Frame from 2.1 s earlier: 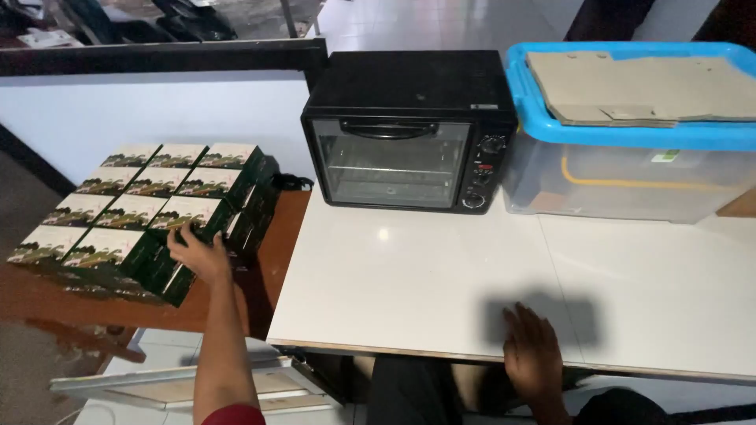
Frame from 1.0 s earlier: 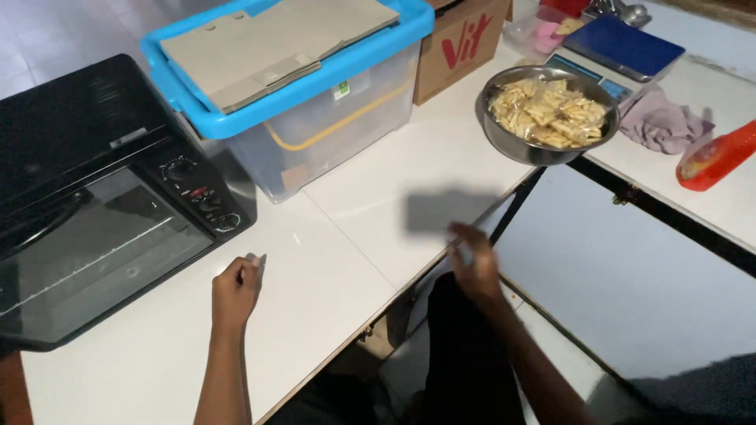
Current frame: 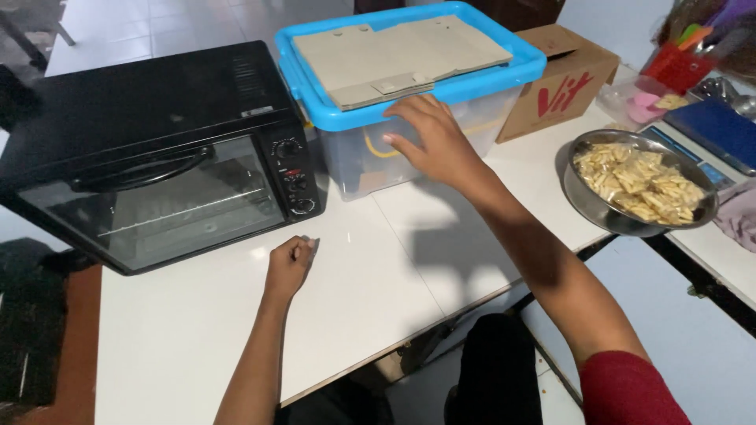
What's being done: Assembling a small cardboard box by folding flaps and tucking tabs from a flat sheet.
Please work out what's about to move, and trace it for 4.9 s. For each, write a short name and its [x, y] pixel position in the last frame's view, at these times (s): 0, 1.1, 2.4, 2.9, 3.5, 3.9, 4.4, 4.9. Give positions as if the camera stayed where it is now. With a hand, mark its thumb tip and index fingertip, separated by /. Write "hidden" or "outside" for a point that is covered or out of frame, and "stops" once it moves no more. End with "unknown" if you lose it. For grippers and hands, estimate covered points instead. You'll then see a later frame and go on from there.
green printed cardboard box blank: [402, 57] [404, 52] [413, 23] [475, 56] [317, 186] [374, 237] [395, 224] [388, 261]
left hand: [308, 244]/[309, 257] [311, 242]/[299, 261] [311, 243]/[312, 256] [310, 241]/[311, 255] [303, 237]/[301, 257] [304, 252]/[316, 235] [267, 234]/[297, 230] [344, 285]/[349, 267]
right hand: [388, 140]/[384, 117] [345, 66]/[371, 86] outside outside [318, 57]/[309, 27] [387, 110]/[384, 115] [491, 234]/[497, 233] [476, 291]/[478, 288]

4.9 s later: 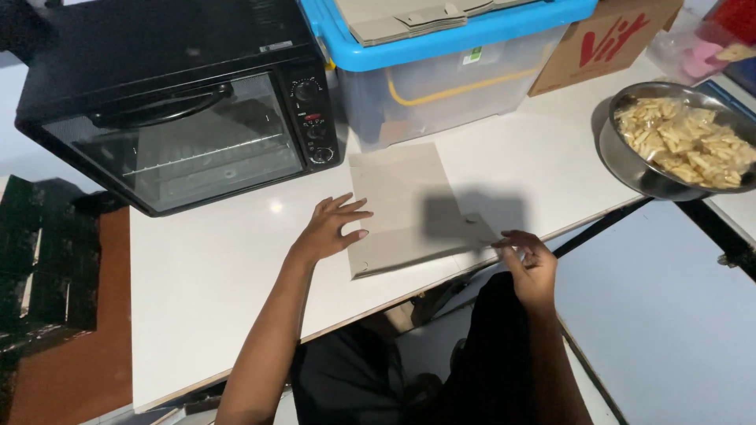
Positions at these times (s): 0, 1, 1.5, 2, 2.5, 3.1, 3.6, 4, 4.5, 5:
green printed cardboard box blank: [411, 213] [420, 219] [416, 217] [404, 237] [406, 247] [407, 247] [398, 245] [403, 242] [401, 238] [394, 240]
left hand: [367, 233]/[372, 216] [439, 305]/[423, 253] [400, 297]/[415, 267] [366, 302]/[367, 303] [359, 265]/[360, 253] [372, 264]/[370, 244] [441, 271]/[432, 241] [397, 268]/[389, 240] [370, 215]/[366, 195] [341, 198]/[337, 179]
right hand: [501, 245]/[503, 243] [414, 277]/[419, 244] [449, 284]/[441, 256] [473, 265]/[473, 259] [443, 254]/[440, 236] [412, 265]/[415, 232] [436, 249]/[443, 225] [431, 267]/[439, 224] [430, 255]/[427, 234] [408, 305]/[400, 254]

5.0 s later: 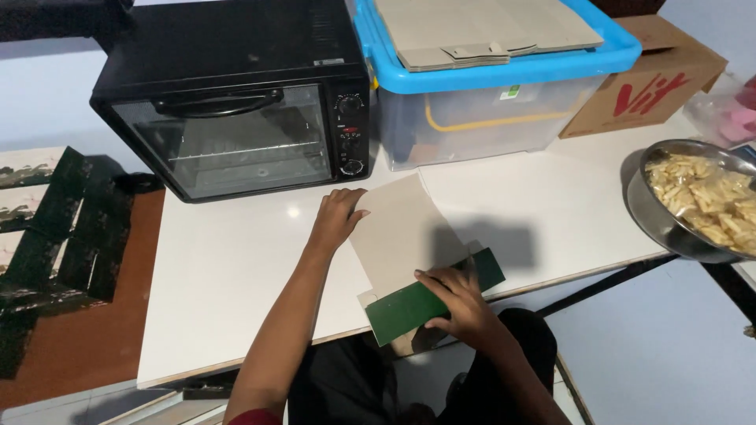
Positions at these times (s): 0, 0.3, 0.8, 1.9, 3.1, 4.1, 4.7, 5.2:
green printed cardboard box blank: [413, 260] [423, 277] [424, 296] [433, 301] [432, 265] [433, 281] stops
left hand: [367, 212]/[366, 193] [370, 211]/[371, 194] [391, 229]/[393, 219] [384, 229]/[376, 215] [406, 247]/[402, 213] [425, 261]/[416, 226] [354, 273]/[348, 225] [329, 326]/[353, 311]
right hand: [420, 327]/[419, 275] [434, 377]/[427, 340] [388, 225]/[394, 197] [402, 221]/[406, 211] [399, 228]/[396, 211] [424, 273]/[417, 252] [501, 289]/[484, 277] [519, 334]/[532, 303]

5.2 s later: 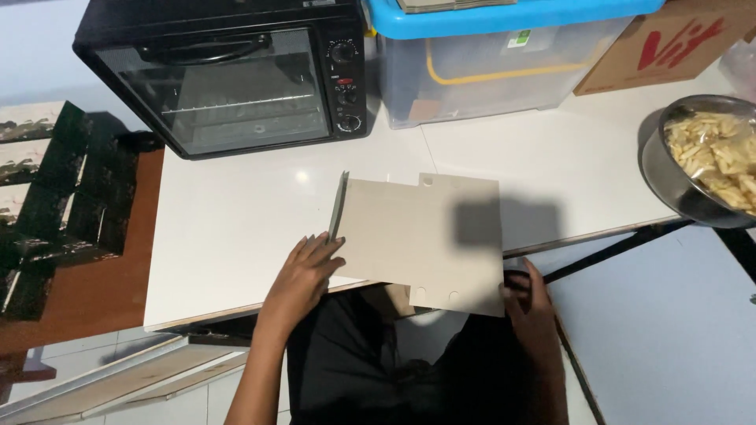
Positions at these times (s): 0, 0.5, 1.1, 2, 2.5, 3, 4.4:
green printed cardboard box blank: [419, 240] [392, 226] [394, 223] [401, 228] [402, 230] [402, 225] [400, 224]
left hand: [319, 278]/[342, 263] [325, 282]/[326, 277] [328, 272]/[342, 248] [337, 269]/[345, 244] [351, 277]/[357, 248] [387, 290]/[382, 250] [393, 286]/[392, 249]
right hand: [507, 289]/[524, 261] [505, 265]/[505, 249] [366, 301]/[362, 271] [358, 272]/[350, 260] [392, 280]/[377, 259] [390, 254]/[385, 252] [428, 293]/[416, 249]

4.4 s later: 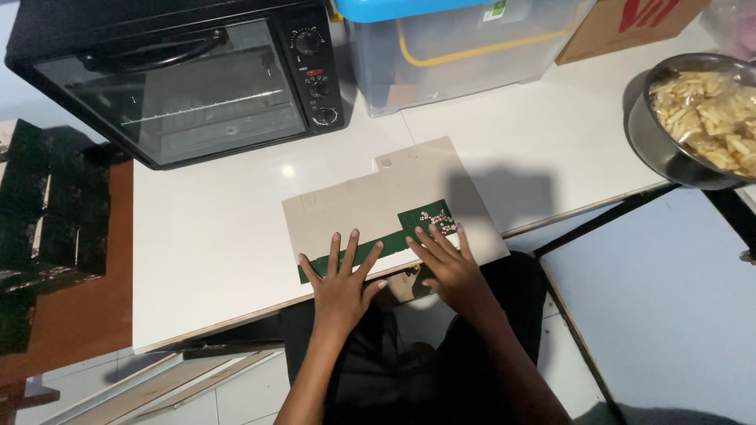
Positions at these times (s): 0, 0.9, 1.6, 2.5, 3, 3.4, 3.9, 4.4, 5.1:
green printed cardboard box blank: [387, 218] [383, 212] [390, 217] [373, 213] [371, 211] [372, 212] [377, 208] [378, 211] [378, 217]
left hand: [386, 282]/[382, 245] [382, 282]/[384, 246] [366, 247]/[362, 221] [429, 172]/[418, 141] [407, 159]/[416, 131] [406, 161]/[407, 128] [400, 152]/[399, 133] [396, 158]/[403, 147] [439, 230]/[440, 184]
right hand: [422, 285]/[406, 243] [436, 238]/[432, 213] [442, 268]/[431, 244] [446, 160]/[452, 149] [424, 156]/[425, 136] [428, 134]/[439, 141] [463, 106]/[452, 131] [455, 178]/[447, 170] [457, 189]/[449, 183]

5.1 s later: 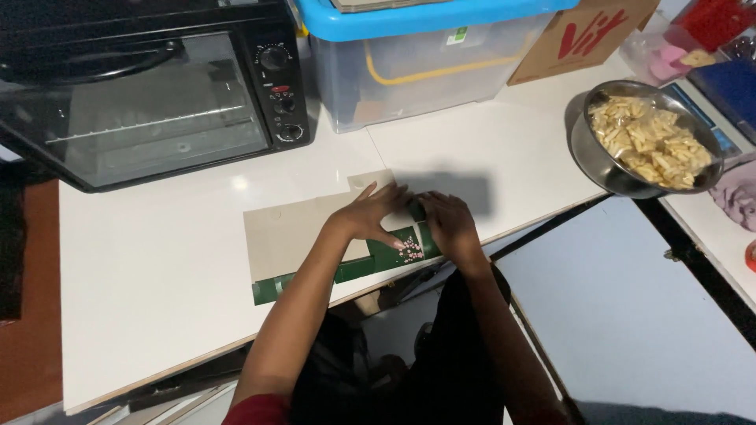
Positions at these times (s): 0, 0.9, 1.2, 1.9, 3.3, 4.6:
left hand: [412, 250]/[409, 203] [387, 274]/[388, 240] [384, 252]/[378, 225] [373, 244]/[373, 212] [369, 240]/[377, 229] [371, 236]/[364, 211]
right hand: [426, 208]/[417, 201] [386, 232]/[398, 196] [380, 228]/[396, 199] [366, 240]/[377, 200] [358, 248]/[376, 207] [378, 228]/[369, 204]

